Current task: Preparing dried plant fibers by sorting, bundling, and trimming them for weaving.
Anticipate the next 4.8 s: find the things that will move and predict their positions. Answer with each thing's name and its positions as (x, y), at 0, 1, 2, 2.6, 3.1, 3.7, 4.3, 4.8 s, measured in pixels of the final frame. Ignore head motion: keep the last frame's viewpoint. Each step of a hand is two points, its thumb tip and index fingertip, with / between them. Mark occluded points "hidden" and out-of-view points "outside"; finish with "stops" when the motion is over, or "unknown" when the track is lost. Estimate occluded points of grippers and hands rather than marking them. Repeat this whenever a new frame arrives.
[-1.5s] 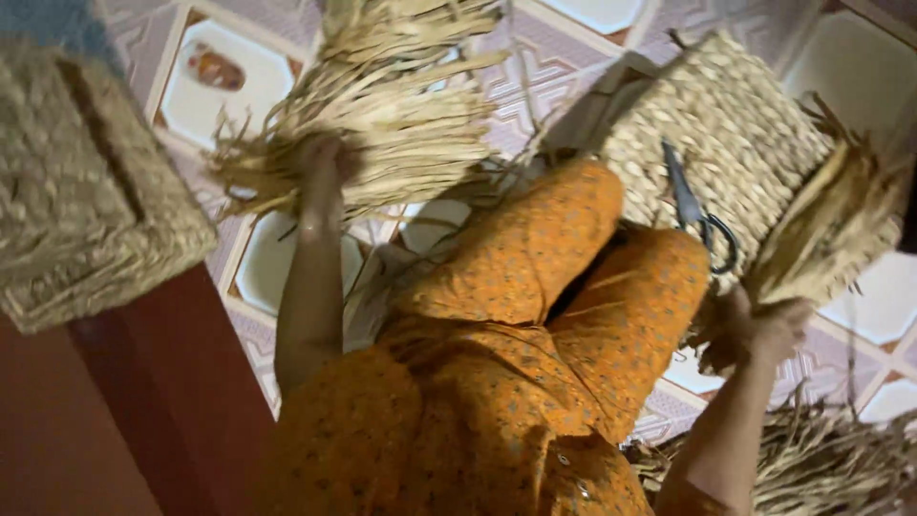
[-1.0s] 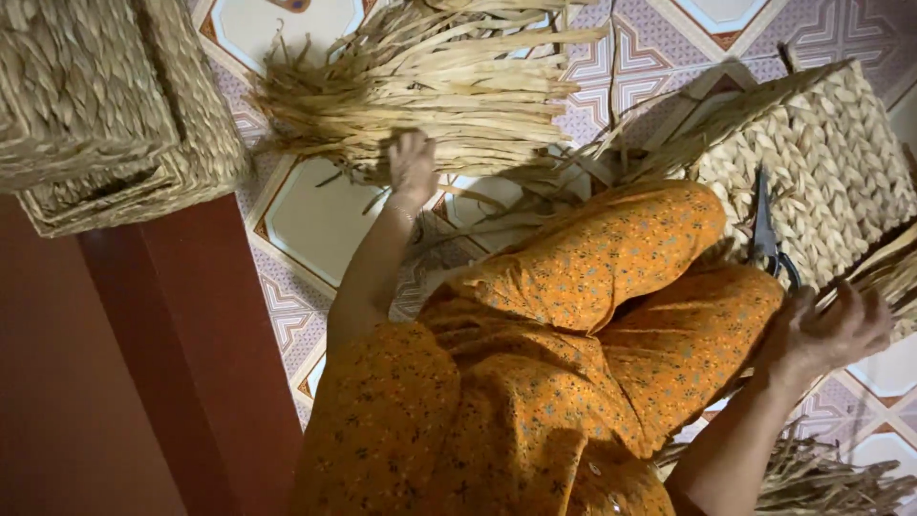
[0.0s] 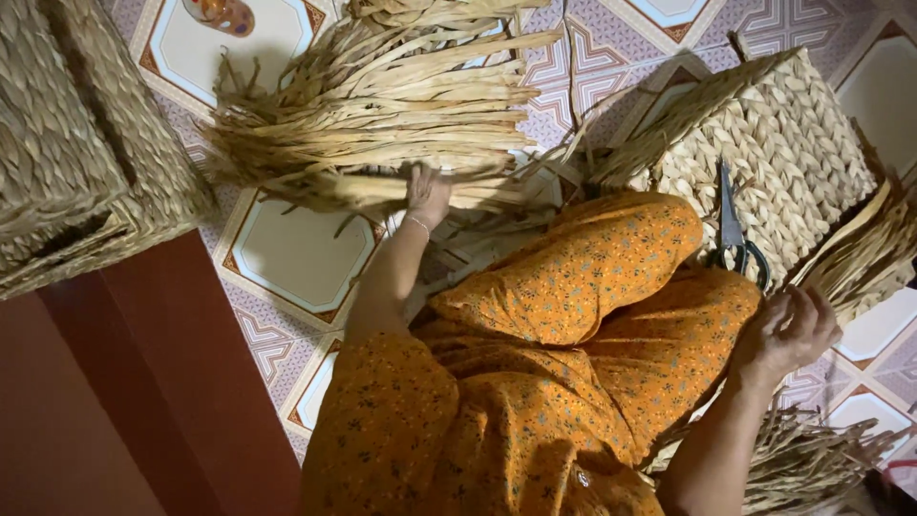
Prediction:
handful of long dried fiber strips: (408, 189) (421, 197) (450, 259) (528, 333) (561, 372) (562, 359) (421, 235) (617, 429)
left hand: (435, 202)/(441, 185) (450, 197)/(453, 182) (461, 214)/(445, 194) (497, 257)/(466, 213) (525, 296)/(524, 250) (511, 286)/(504, 244) (432, 190)/(421, 151) (546, 272)/(544, 248)
right hand: (784, 299)/(790, 293) (800, 294)/(799, 287) (561, 270)/(568, 217) (610, 286)/(608, 270) (615, 286)/(618, 270) (644, 288)/(642, 274) outside (592, 285)/(596, 307)

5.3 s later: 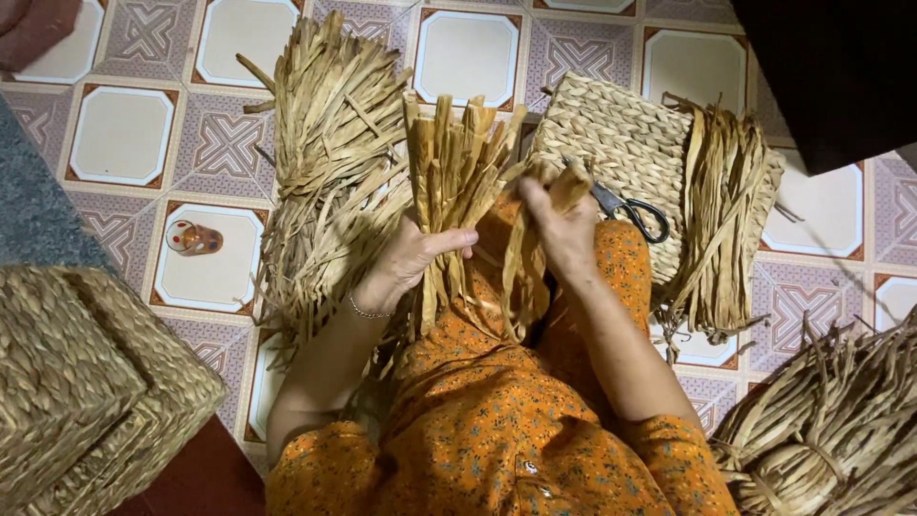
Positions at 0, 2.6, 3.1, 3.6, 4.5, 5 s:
handful of long dried fiber strips: (451, 208) hidden hidden (553, 95) (589, 219) (619, 207)
left hand: (472, 234)/(452, 201) (345, 288)/(340, 280) (410, 314)/(397, 263) (526, 206)/(574, 112) (430, 151)/(492, 126) (487, 249)/(516, 235)

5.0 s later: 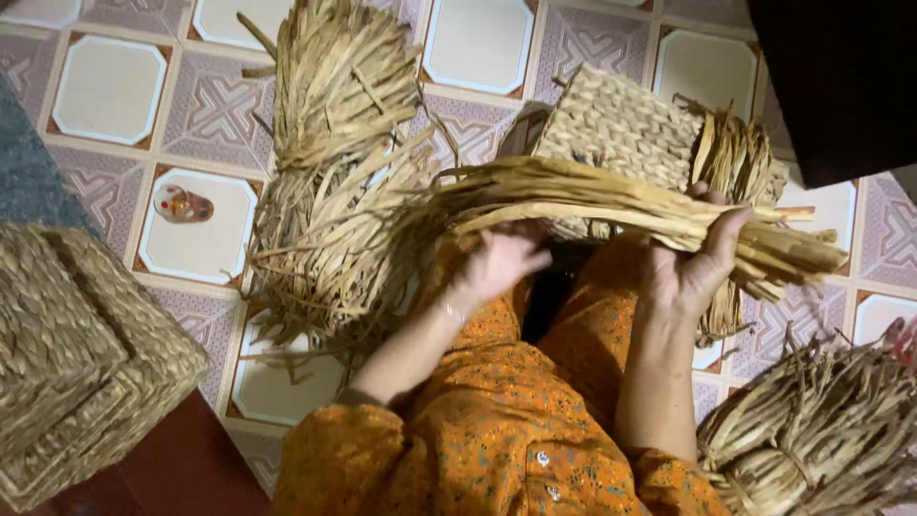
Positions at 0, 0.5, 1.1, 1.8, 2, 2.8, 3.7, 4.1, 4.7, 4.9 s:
black-handled scissors: (567, 210) (567, 210) (567, 210) (567, 210) (567, 210) (567, 210) (638, 213) (631, 218) (695, 228) (810, 301)
handful of long dried fiber strips: (630, 208) (578, 282) (501, 227) (470, 169) (493, 185) (536, 201) (500, 177) (504, 179) (519, 184) (539, 190)
left hand: (491, 242)/(522, 230) (473, 176)/(511, 178) (487, 75)/(501, 73) (548, 96)/(540, 90) (553, 175)/(557, 157) (567, 229)/(567, 198) (527, 168)/(528, 164) (526, 178)/(532, 166) (550, 180)/(550, 179) (566, 189)/(567, 183)
right hand: (748, 215)/(726, 206) (632, 321)/(638, 307) (501, 344)/(502, 336) (412, 328)/(384, 317) (454, 367)/(425, 315) (599, 189)/(606, 195) (594, 230)/(608, 219) (596, 235)/(615, 222) (641, 215)/(638, 209) (704, 298)/(655, 269)

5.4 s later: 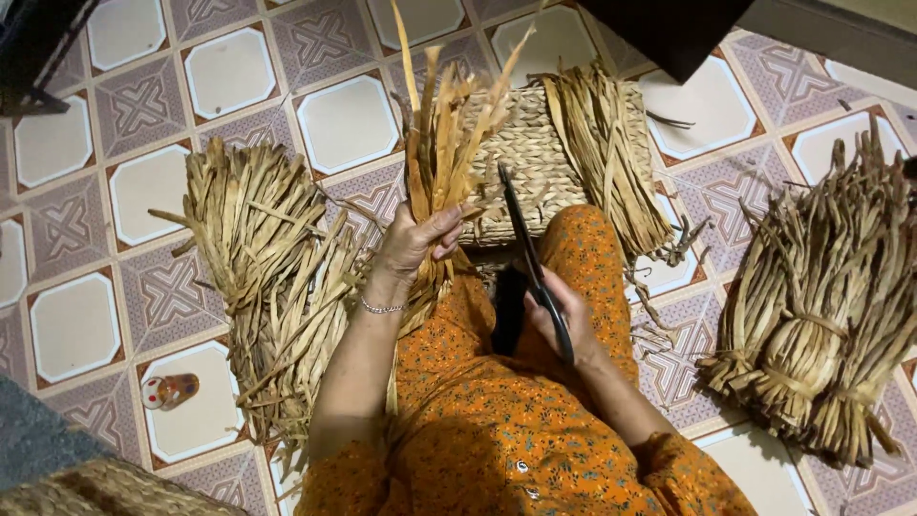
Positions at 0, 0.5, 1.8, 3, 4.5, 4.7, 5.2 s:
black-handled scissors: (533, 269) (557, 269) (551, 266) (576, 276) (620, 237) (623, 233) (644, 218)
handful of long dried fiber strips: (434, 218) (447, 229) (440, 236) (447, 245) (459, 270) (463, 271) (459, 249)
left hand: (455, 207)/(460, 210) (471, 228)/(471, 217) (462, 222)/(455, 209) (472, 238)/(467, 250) (474, 266)/(496, 242) (473, 269)/(499, 242) (485, 261)/(473, 211)
right hand: (532, 314)/(527, 263) (555, 306)/(551, 258) (549, 303)/(547, 256) (566, 313)/(575, 248) (626, 278)/(622, 219) (638, 269)/(617, 224) (651, 251)/(613, 242)

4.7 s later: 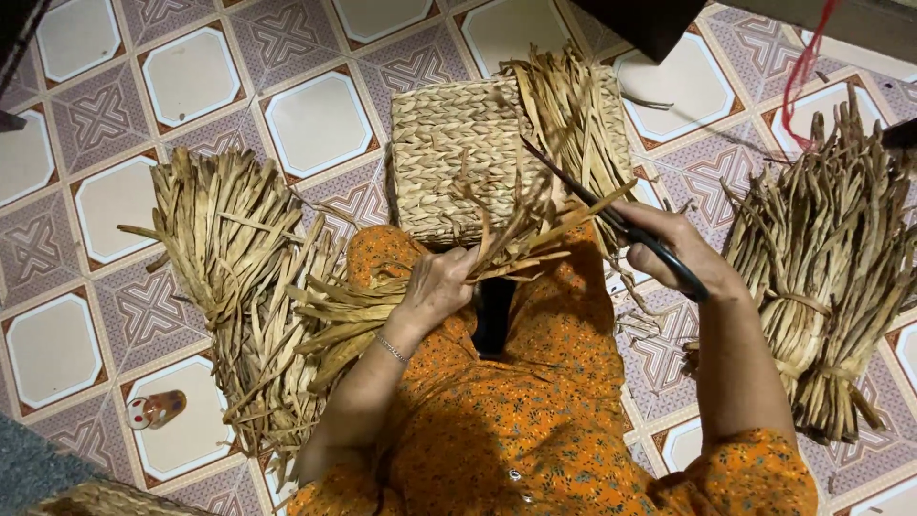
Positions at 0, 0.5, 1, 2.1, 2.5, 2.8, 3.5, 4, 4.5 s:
black-handled scissors: (613, 218) (632, 202) (543, 292) (557, 227) (574, 227) (539, 266) (543, 238) (552, 282) (491, 316)
handful of long dried fiber strips: (456, 267) (450, 244) (401, 234) (395, 252) (388, 245) (387, 249) (393, 257) (377, 235) (369, 220)
left hand: (466, 264)/(491, 235) (477, 255)/(461, 206) (394, 214)/(419, 236) (388, 243)/(411, 259) (380, 244)/(403, 215) (393, 243)/(404, 219) (401, 252)/(416, 237) (361, 223)/(403, 216) (349, 205)/(386, 229)
right hand: (630, 253)/(608, 208) (642, 234)/(605, 228) (571, 329)/(539, 279) (577, 256)/(530, 218) (584, 247)/(546, 231) (569, 296)/(517, 256) (553, 264)/(519, 242) (566, 324)/(528, 272) (517, 343)/(479, 313)

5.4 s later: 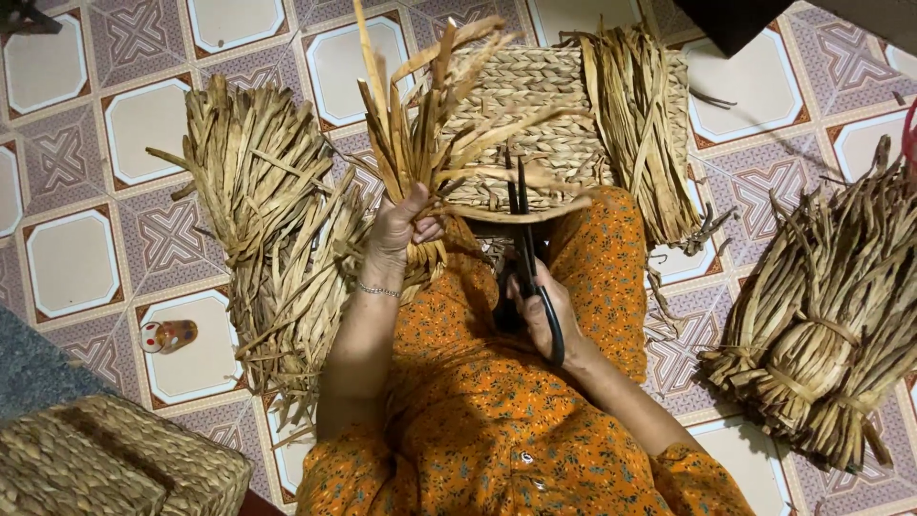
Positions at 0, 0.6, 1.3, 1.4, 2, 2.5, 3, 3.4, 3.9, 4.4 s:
black-handled scissors: (526, 261) (528, 275) (529, 241) (531, 238) (539, 246) (559, 227) (566, 222) (583, 227) (594, 220) (636, 248)
left hand: (412, 184)/(428, 208) (406, 169)/(432, 203) (410, 173)/(436, 204) (410, 175)/(431, 213) (420, 184)/(435, 220) (415, 200)/(439, 226) (424, 205)/(441, 223) (420, 200)/(436, 223) (423, 188)/(443, 209) (437, 189)/(445, 192)
right hand: (533, 299)/(512, 256) (520, 299)/(528, 250) (510, 290)/(544, 226) (512, 286)/(546, 224) (537, 281)/(536, 245) (585, 250)/(537, 244) (570, 257)/(554, 249) (589, 264)/(569, 246) (594, 251)/(573, 271) (639, 272)/(600, 241)

